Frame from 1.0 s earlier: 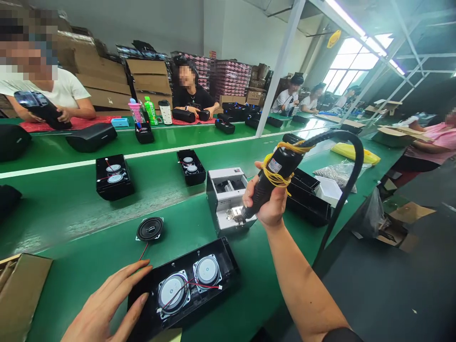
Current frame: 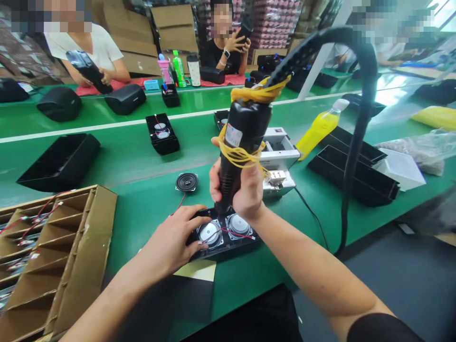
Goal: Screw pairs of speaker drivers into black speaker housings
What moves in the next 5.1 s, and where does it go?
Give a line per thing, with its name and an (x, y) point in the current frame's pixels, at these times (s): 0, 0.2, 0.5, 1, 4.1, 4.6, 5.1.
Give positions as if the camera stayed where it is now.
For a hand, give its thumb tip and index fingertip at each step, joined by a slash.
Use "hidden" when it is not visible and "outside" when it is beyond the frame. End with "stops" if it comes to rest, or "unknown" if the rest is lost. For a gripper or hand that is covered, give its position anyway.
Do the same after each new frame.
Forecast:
black electric screwdriver with yellow cord: (237, 147) (235, 154) (232, 155) (226, 159) hidden hidden (355, 114)
left hand: (201, 241)/(210, 223) (202, 240)/(211, 223) (202, 240)/(213, 223) (202, 239)/(212, 223) outside unknown
right hand: (250, 157)/(215, 170) (247, 160)/(212, 169) (243, 161)/(210, 170) (235, 164)/(210, 180) unknown

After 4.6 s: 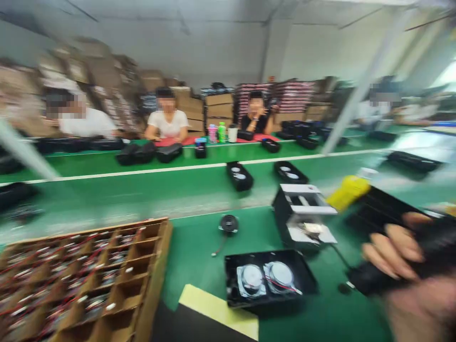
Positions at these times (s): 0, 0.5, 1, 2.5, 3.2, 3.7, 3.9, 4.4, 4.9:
black electric screwdriver with yellow cord: hidden (382, 199) (379, 197) (280, 202) (254, 217) (252, 219) (250, 222) (245, 231) (337, 210)

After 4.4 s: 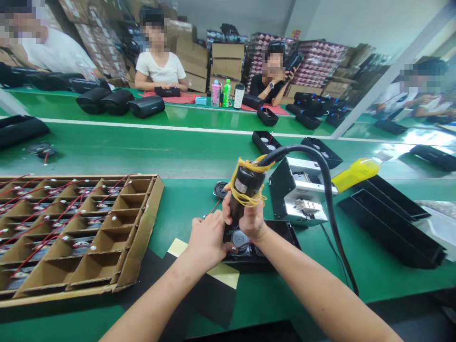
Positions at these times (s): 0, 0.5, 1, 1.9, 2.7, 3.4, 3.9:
black electric screwdriver with yellow cord: (242, 195) (365, 177) (403, 177) (409, 182) (446, 229) (387, 223) (381, 224)
black speaker housing with two drivers: (258, 247) (254, 244) (262, 244) (260, 244) (262, 242) (266, 240) (266, 240)
left hand: (233, 243)/(227, 224) (226, 235)/(226, 211) (269, 256)/(274, 236) (256, 257)/(271, 238) (263, 240)/(272, 237) (262, 238)/(271, 238) (259, 237)/(271, 239)
right hand: (250, 201)/(224, 197) (395, 183)/(333, 154) (427, 182)/(370, 163) (434, 190)/(372, 169) outside/(455, 195) (416, 237)/(351, 209) (396, 240)/(339, 212)

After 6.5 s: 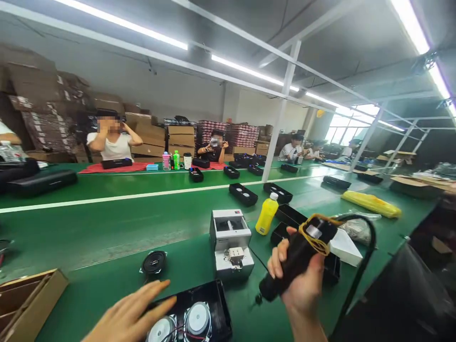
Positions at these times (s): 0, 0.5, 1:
black electric screwdriver with yellow cord: (299, 256) (256, 222) (255, 228)
black speaker housing with two drivers: (187, 319) (192, 311) (196, 306)
right hand: (324, 253)/(289, 232) (261, 223)/(243, 227) (264, 228)/(246, 211)

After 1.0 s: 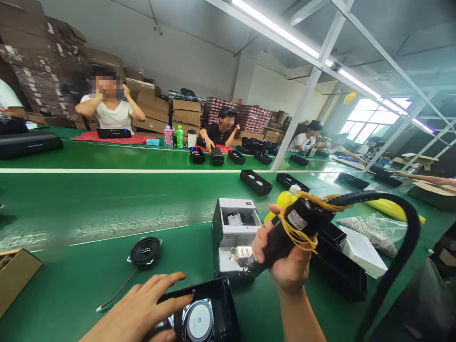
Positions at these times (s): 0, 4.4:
black electric screwdriver with yellow cord: (289, 236) (257, 333)
black speaker housing with two drivers: (192, 315) (175, 341)
left hand: (172, 327)/(191, 300) outside/(166, 332)
right hand: (310, 241)/(272, 207) (271, 313)/(240, 290)

